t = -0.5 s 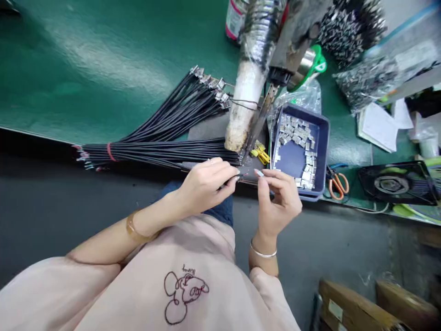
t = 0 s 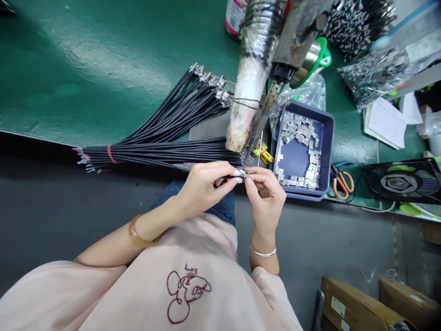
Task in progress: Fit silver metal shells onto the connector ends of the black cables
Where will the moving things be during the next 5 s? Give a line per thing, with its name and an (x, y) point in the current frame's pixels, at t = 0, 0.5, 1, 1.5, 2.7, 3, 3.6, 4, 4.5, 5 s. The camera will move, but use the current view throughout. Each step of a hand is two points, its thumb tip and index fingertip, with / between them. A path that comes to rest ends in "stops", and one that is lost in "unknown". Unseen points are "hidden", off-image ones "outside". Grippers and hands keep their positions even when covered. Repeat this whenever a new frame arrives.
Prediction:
left hand: (238, 178)/(239, 181) (236, 175)/(233, 186) (240, 181)/(235, 189) (241, 180)/(240, 185) (239, 170)/(238, 176) (239, 171)/(236, 178) (240, 174)/(235, 183) (240, 172)/(239, 178) (239, 172)/(235, 178) (239, 173)/(236, 176)
right hand: (247, 179)/(245, 180) (248, 180)/(245, 176) (260, 178)/(253, 182) (251, 183)/(251, 185) (248, 177)/(249, 177) (250, 182)/(252, 183) (246, 183)/(246, 186) (247, 179)/(249, 178) stops

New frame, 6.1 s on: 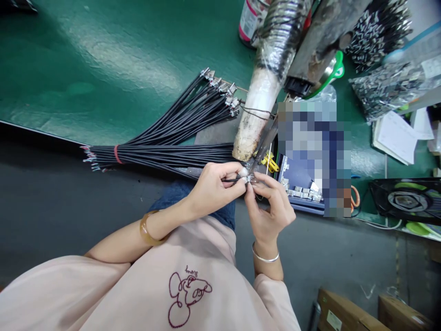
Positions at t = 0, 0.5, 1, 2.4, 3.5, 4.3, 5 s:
silver metal shell: (251, 178) (252, 193) (244, 186) (251, 177) hidden hidden hidden
left hand: (245, 181)/(240, 187) (244, 194)/(243, 197) (241, 191)/(235, 202) (246, 180)/(242, 187) (236, 194)/(235, 201) (246, 198)/(240, 200) (246, 192)/(242, 194)
right hand: (249, 187)/(251, 188) (259, 191)/(262, 193) (246, 192)/(246, 190) (253, 185)/(252, 186) (323, 212)/(329, 205) (306, 172)/(305, 177) (253, 190)/(249, 189)

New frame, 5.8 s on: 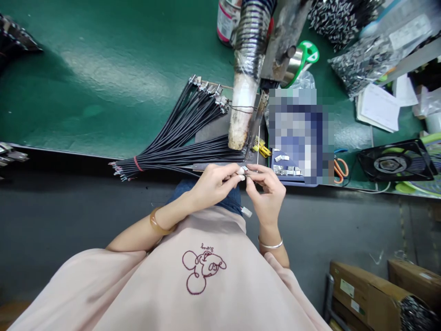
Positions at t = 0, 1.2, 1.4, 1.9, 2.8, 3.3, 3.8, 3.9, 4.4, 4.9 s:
silver metal shell: (245, 170) (249, 170) (249, 170) (251, 169) (249, 160) stops
left hand: (241, 175)/(240, 181) (245, 173)/(242, 178) (243, 175)/(241, 179) (242, 171)/(242, 175) (243, 163)/(242, 165) (241, 165)/(242, 168) stops
right hand: (249, 178)/(246, 178) (256, 174)/(257, 175) (257, 176)/(257, 176) (258, 180)/(259, 178) (250, 170)/(248, 171) stops

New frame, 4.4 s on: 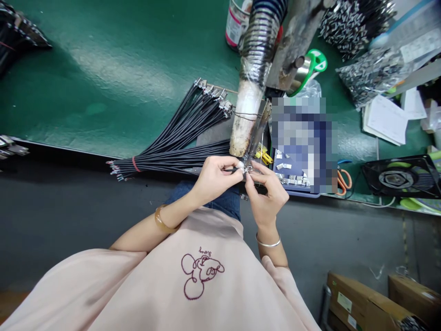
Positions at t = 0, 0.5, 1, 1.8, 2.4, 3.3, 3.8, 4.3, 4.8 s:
silver metal shell: (248, 169) (248, 169) (247, 168) (247, 173) (248, 178) (246, 176) (244, 177) (245, 177) (246, 173)
left hand: (241, 172)/(240, 176) (242, 173)/(242, 178) (243, 171)/(242, 175) (242, 176)/(242, 180) (241, 184)/(234, 198) (242, 179)/(241, 183) (239, 181)/(236, 188) (240, 182)/(239, 188) (242, 176)/(241, 180)
right hand: (249, 178)/(247, 179) (249, 177)/(248, 179) (249, 177)/(248, 180) (250, 182)/(249, 182) (253, 185)/(253, 180) (275, 187)/(279, 180) (247, 179)/(244, 181) (245, 181)/(244, 183) (250, 181)/(249, 181)

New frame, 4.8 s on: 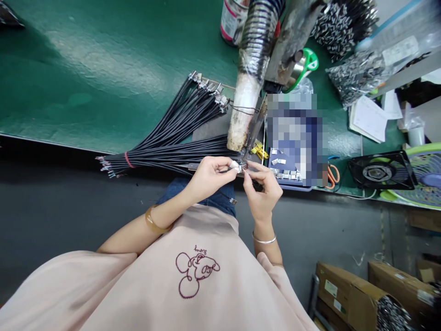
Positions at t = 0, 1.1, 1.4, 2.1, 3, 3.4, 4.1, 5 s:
silver metal shell: (244, 167) (245, 173) (244, 190) hidden hidden hidden hidden hidden
left hand: (239, 171)/(239, 175) (240, 175)/(241, 181) (238, 188)/(239, 192) (235, 179)/(237, 183) (238, 177)/(240, 180) (241, 177)/(235, 186) (239, 168)/(238, 175) (240, 168)/(239, 170)
right hand: (247, 175)/(247, 175) (268, 180)/(267, 178) (317, 194)/(325, 192) (292, 166)/(295, 171) (248, 179)/(243, 177) (245, 178)/(242, 177) (245, 179)/(247, 180) (245, 172)/(245, 174)

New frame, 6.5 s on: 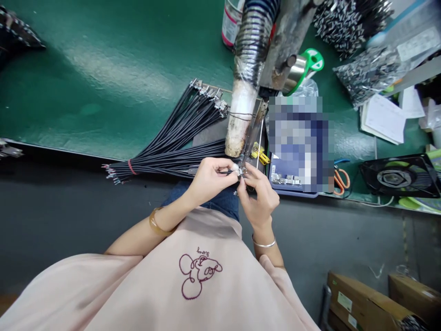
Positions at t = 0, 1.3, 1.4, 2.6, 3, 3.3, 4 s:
silver metal shell: (243, 171) (242, 182) (245, 179) (247, 186) hidden hidden hidden
left hand: (238, 175)/(237, 178) (237, 184)/(237, 188) (237, 182)/(237, 187) (237, 187)/(239, 191) (232, 178)/(233, 182) (232, 174)/(232, 177) (239, 182)/(236, 185)
right hand: (242, 180)/(240, 181) (261, 182)/(258, 180) (277, 184)/(280, 176) (305, 211)/(308, 213) (289, 165)/(291, 170) (288, 154)/(288, 159) (244, 180)/(242, 180)

